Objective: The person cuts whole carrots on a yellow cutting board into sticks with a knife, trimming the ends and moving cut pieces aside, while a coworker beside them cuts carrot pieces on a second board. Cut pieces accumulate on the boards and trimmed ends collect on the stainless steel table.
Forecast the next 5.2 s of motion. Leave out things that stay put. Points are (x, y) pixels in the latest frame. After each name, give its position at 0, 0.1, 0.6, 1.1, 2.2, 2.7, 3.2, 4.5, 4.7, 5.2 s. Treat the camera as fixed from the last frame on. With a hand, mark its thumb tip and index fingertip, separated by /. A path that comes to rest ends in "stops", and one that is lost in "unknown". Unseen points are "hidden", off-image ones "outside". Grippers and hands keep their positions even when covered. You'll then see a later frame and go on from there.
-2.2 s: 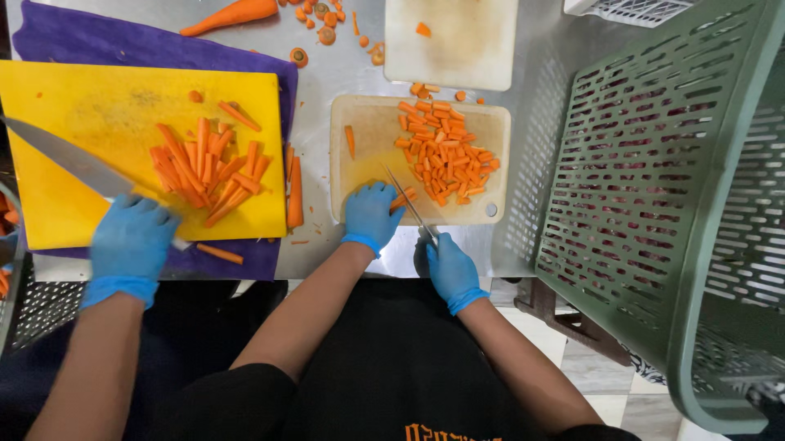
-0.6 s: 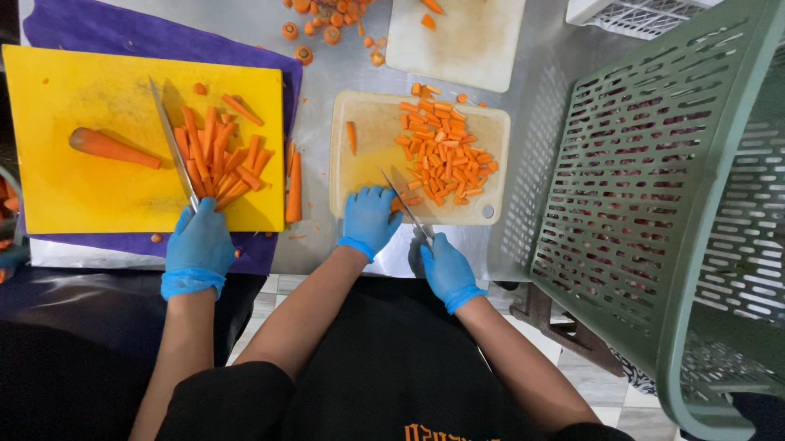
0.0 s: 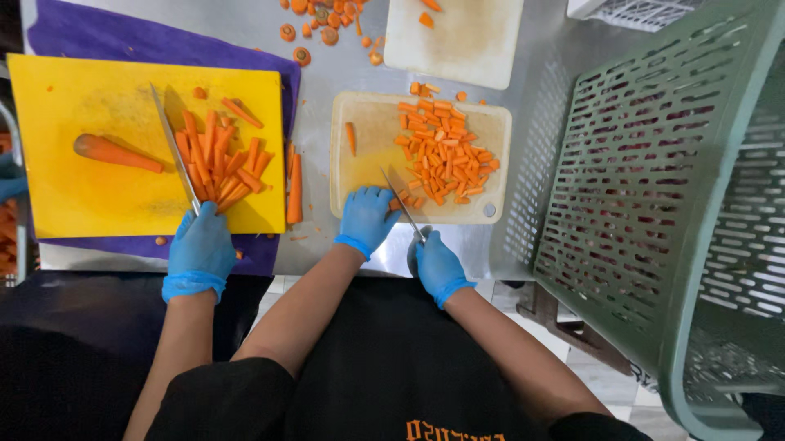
kitchen knife: (410, 218) (409, 209) (414, 198) (420, 193) (416, 192) (415, 190) (413, 193) (419, 189) (410, 198) (403, 197)
bunch of carrot sticks: hidden hidden hidden hidden (254, 148) (266, 128) (381, 185) (386, 182) (384, 182) (378, 184)
left hand: (397, 211)/(390, 200) (398, 210)/(391, 197) (314, 175)/(291, 160) (321, 171)/(299, 147) (256, 162)/(243, 149) (276, 137)/(258, 139) (377, 192)/(370, 184) (379, 194)/(379, 178) (376, 194)/(376, 182) (376, 199)/(373, 185)
right hand: (418, 243)/(427, 238) (421, 236)/(427, 233) (429, 229)/(437, 226) (434, 223)/(443, 226) (431, 220)/(438, 224) (429, 220)/(434, 223) (427, 221)/(434, 226) (425, 227)/(435, 224) (420, 236)/(430, 233) (413, 233)/(423, 231)

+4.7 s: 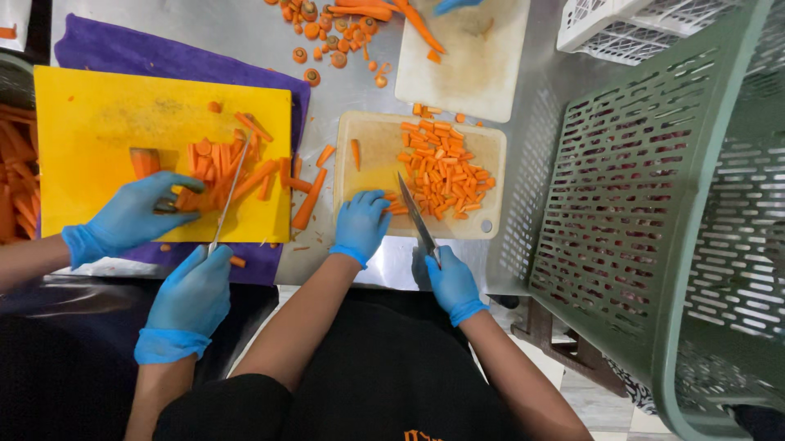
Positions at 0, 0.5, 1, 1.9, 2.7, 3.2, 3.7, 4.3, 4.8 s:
kitchen knife: (418, 222) (412, 220) (412, 218) (404, 225) (396, 223) (416, 209) (407, 213) (405, 200) (395, 214)
left hand: (386, 217)/(387, 205) (385, 221)/(383, 208) (388, 216)/(384, 209) (387, 219)/(384, 213) (388, 220)/(387, 215) (399, 207)/(394, 199) (383, 210)/(379, 197) stops
right hand: (428, 259)/(437, 257) (421, 256)/(431, 254) (423, 255)/(433, 252) (414, 262)/(424, 260) (411, 261)/(420, 259) (430, 241)/(438, 238) (421, 247)/(428, 245) (418, 236)/(427, 230) (415, 234)/(414, 244)

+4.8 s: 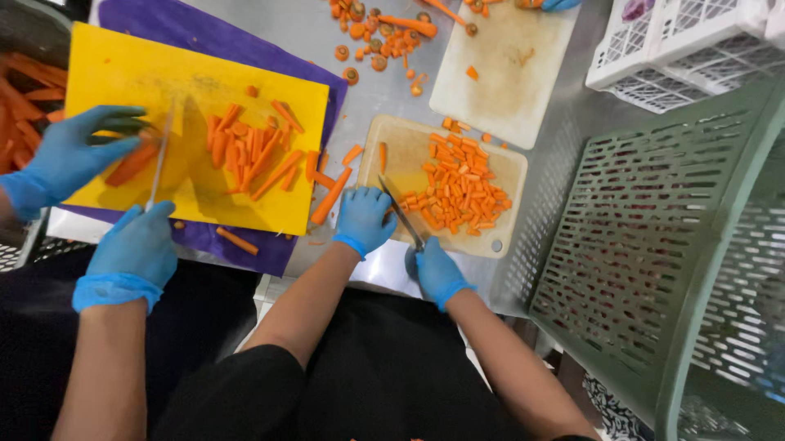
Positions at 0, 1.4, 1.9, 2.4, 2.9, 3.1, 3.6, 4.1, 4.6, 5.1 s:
kitchen knife: (405, 220) (420, 216) (409, 218) (407, 217) (410, 214) (393, 222) (391, 217) (380, 238) (408, 216) (418, 236)
bunch of carrot sticks: (397, 205) (397, 203) (393, 205) (392, 208) (386, 214) (373, 218) (374, 223) (358, 230) (376, 210) (378, 209)
left hand: (391, 216)/(386, 206) (385, 216)/(388, 204) (387, 214)/(385, 209) (389, 214)/(388, 210) (378, 224)/(379, 208) (368, 228)/(361, 208) (368, 229)/(367, 220) (348, 225)/(344, 214) (367, 216)/(367, 208) (371, 216)/(370, 210)
right hand: (422, 243)/(418, 253) (424, 254)/(433, 251) (415, 255)/(422, 251) (417, 251)/(425, 249) (417, 249)/(427, 248) (406, 256)/(415, 253) (403, 253)/(410, 250) (402, 270)/(407, 258) (417, 254)/(425, 251) (426, 271)/(438, 270)

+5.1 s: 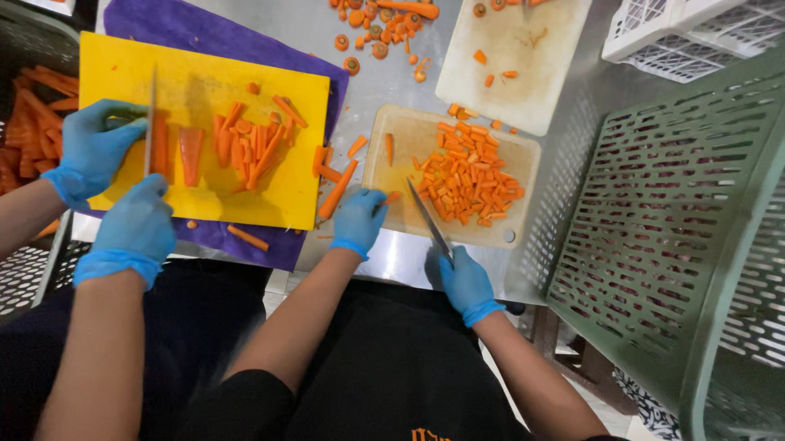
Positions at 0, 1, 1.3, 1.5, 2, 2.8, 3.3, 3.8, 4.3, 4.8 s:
kitchen knife: (432, 224) (406, 197) (414, 195) (416, 199) (419, 205) (417, 223) (418, 226) (417, 222) (445, 205) (436, 208)
carrot sticks: (330, 174) (322, 157) (323, 149) (320, 151) (403, 206) (404, 212) (404, 215) (406, 216) (409, 209) (406, 203)
left hand: (383, 206)/(382, 201) (329, 179)/(333, 169) (325, 166)/(328, 164) (327, 167)/(324, 167) (400, 215)/(389, 214) (404, 208)/(403, 223) (405, 211)/(405, 221) (406, 213)/(407, 227) (407, 209)/(399, 219) (399, 214)/(393, 203)
right hand: (441, 259)/(453, 258) (421, 231)/(431, 230) (428, 228)/(438, 226) (430, 231)/(439, 231) (430, 238)/(438, 237) (431, 260)/(437, 255) (442, 263)/(448, 260) (435, 263)/(444, 260) (452, 247)/(449, 248) (451, 245)/(459, 245)

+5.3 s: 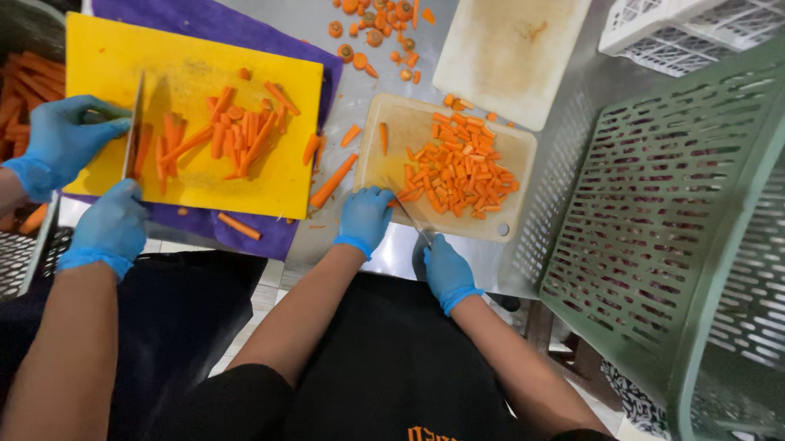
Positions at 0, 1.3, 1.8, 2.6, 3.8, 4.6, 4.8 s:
carrot stick: (312, 148) (317, 136) (398, 201) (399, 207) (388, 198) (394, 197) hidden
left hand: (389, 210)/(392, 198) (322, 140)/(315, 134) (396, 196)/(389, 193) (393, 197)/(390, 196) (384, 207)/(381, 184) (399, 197)/(395, 188) (386, 195)/(379, 193)

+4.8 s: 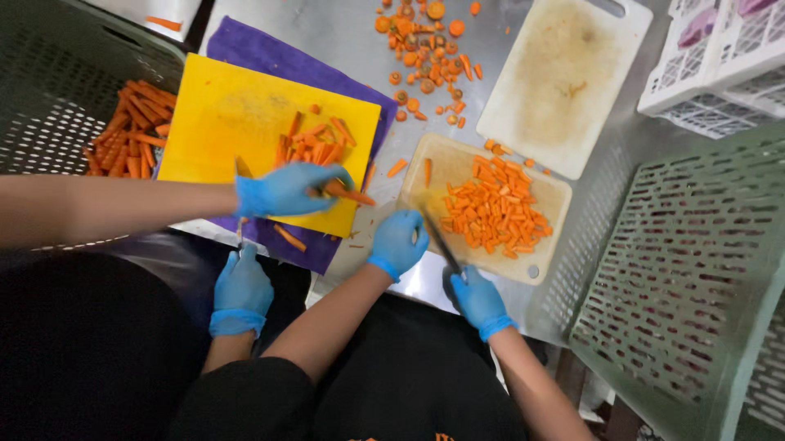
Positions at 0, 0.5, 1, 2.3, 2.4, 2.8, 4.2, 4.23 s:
kitchen knife: (440, 241) (459, 238) (451, 244) (450, 225) (452, 229) (446, 245) (432, 233) (432, 233)
bunch of carrot sticks: hidden (318, 145) (409, 210) (432, 211) (433, 214) (430, 228) (418, 229) (418, 228)
left hand: (425, 230)/(418, 228) (328, 162)/(316, 134) (405, 206)/(412, 193) (420, 224)/(420, 217) (424, 225)/(425, 218) (425, 237)/(425, 224) (419, 238)/(418, 220) (419, 238)/(418, 221)
right hand: (456, 277)/(462, 278) (465, 271)/(471, 272) (457, 277)/(467, 280) (463, 264)/(472, 263) (461, 266)/(471, 266) (452, 281)/(463, 284) (438, 272)/(451, 271) (438, 272)/(450, 271)

